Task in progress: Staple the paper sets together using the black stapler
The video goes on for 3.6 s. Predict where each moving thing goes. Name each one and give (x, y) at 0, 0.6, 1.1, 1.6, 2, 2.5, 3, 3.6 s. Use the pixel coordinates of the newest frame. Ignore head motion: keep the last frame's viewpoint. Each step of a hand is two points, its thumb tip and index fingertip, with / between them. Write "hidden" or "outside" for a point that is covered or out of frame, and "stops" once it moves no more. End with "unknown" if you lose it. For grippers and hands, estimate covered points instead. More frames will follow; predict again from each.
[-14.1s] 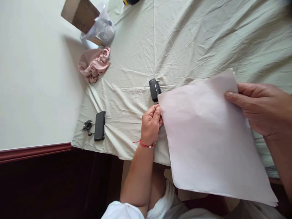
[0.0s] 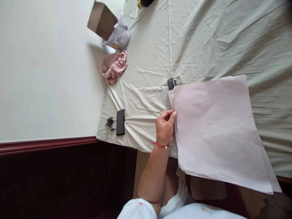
stack of white paper sheets: (217, 131) (213, 134) (211, 137) (209, 137) (212, 137) (211, 136) (212, 135) (213, 135)
left hand: (177, 111)/(176, 112) (178, 112)/(175, 113) (178, 119)/(172, 120) (170, 107)/(172, 108) (176, 105)/(173, 108) (174, 103)/(174, 107) (171, 103)/(172, 106) (172, 105)/(169, 101)

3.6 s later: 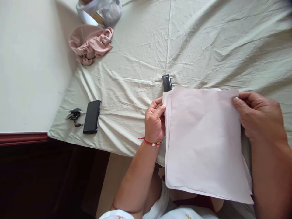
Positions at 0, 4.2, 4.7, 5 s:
left hand: (167, 104)/(164, 100) (170, 102)/(172, 108) (172, 102)/(171, 106) (173, 104)/(172, 110)

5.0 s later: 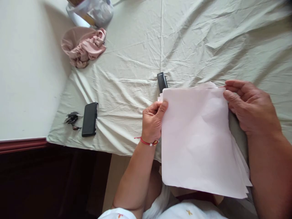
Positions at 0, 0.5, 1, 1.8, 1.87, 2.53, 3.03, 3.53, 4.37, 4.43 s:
stack of white paper sheets: (198, 139) (197, 139) (197, 138) (197, 137) (197, 137) (197, 137) (197, 139) (201, 143) (203, 148) (204, 148)
left hand: (167, 100)/(167, 107) (166, 102)/(165, 108) (162, 102)/(160, 113) (160, 101)/(159, 110) (161, 102)/(159, 109) (163, 102)/(158, 104) (165, 104)/(168, 102) (167, 105)/(171, 109) (164, 105)/(172, 109) (164, 105)/(172, 111)
right hand: (223, 93)/(224, 82) (219, 95)/(220, 89) (219, 96)/(219, 90) (219, 97)/(219, 90) (218, 97)/(218, 90) (217, 98)/(218, 91) (229, 91)/(229, 81) (212, 92)/(203, 83) (177, 94)/(173, 99) (177, 95)/(173, 99)

